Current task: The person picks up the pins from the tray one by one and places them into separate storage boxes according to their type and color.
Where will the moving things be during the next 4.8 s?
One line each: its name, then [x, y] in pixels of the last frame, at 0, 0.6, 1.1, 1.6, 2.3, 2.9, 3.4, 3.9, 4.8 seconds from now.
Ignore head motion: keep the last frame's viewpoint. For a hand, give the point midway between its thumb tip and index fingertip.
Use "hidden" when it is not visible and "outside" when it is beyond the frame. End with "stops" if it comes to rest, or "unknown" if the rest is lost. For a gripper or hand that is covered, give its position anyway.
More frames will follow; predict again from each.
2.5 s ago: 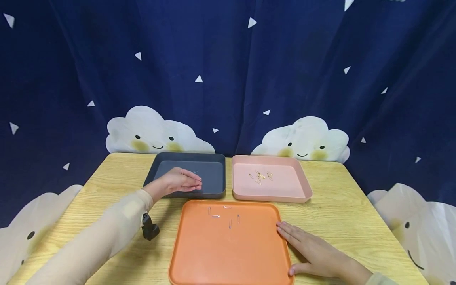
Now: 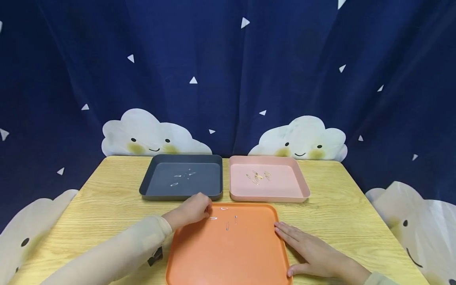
silver paper clip: hidden hidden [208, 213] [208, 213] [201, 191] [193, 170] [188, 171] hidden hidden
left hand: [209, 212] [207, 212] [207, 215] [210, 212] [204, 194] [196, 174] [192, 171] unknown

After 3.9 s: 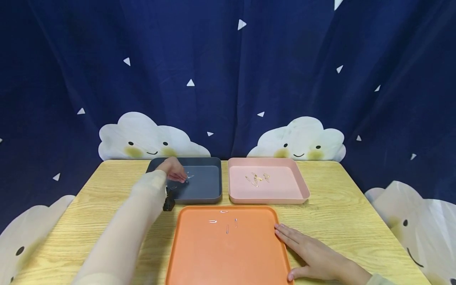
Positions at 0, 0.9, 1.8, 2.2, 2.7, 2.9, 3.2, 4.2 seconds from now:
silver paper clip: [213, 221] [213, 221] hidden hidden [214, 217] [214, 214] [209, 209] [193, 188]

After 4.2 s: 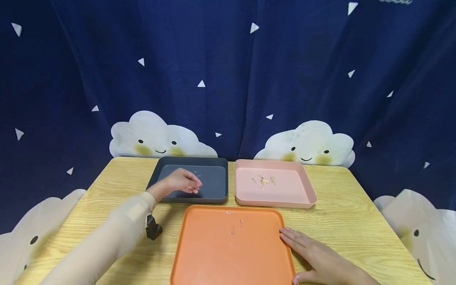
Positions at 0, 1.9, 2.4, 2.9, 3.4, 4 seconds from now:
silver paper clip: [200, 187] hidden [183, 174] stops
left hand: [203, 186] [188, 173] [222, 203] [236, 231] [231, 226] [230, 224]

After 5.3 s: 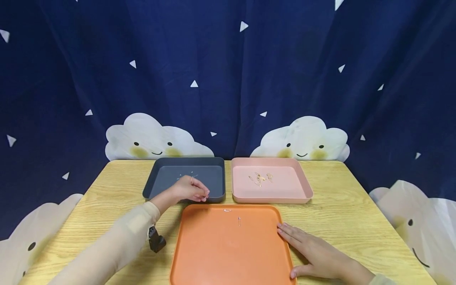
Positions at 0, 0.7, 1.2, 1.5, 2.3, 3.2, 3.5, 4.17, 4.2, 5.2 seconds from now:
silver paper clip: [208, 197] [196, 173] [184, 172] hidden hidden hidden hidden hidden hidden hidden
silver paper clip: [227, 210] [227, 210] [227, 210] [227, 210] [227, 210] hidden hidden hidden hidden [216, 205]
left hand: [209, 193] [197, 175] [189, 172] [182, 176] [206, 178] [228, 212] [225, 213] [226, 212] [226, 213] [220, 203]

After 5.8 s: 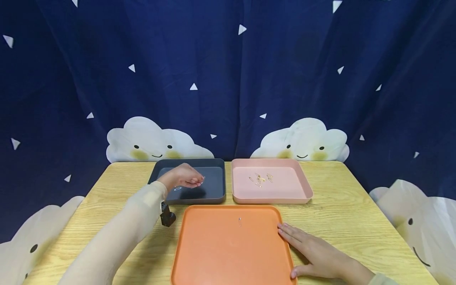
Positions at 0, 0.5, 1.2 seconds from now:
silver paper clip: [203, 179] [196, 173] [191, 179]
left hand: [206, 181] [201, 174] [191, 179]

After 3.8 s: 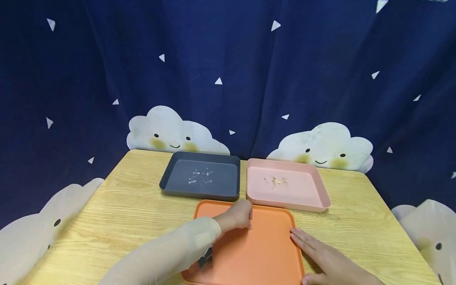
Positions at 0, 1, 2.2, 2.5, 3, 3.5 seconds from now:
silver paper clip: hidden [245, 228] [226, 188] [217, 181] [209, 175] hidden
left hand: [252, 225] [246, 226] [225, 190] [216, 180] [209, 172] unknown

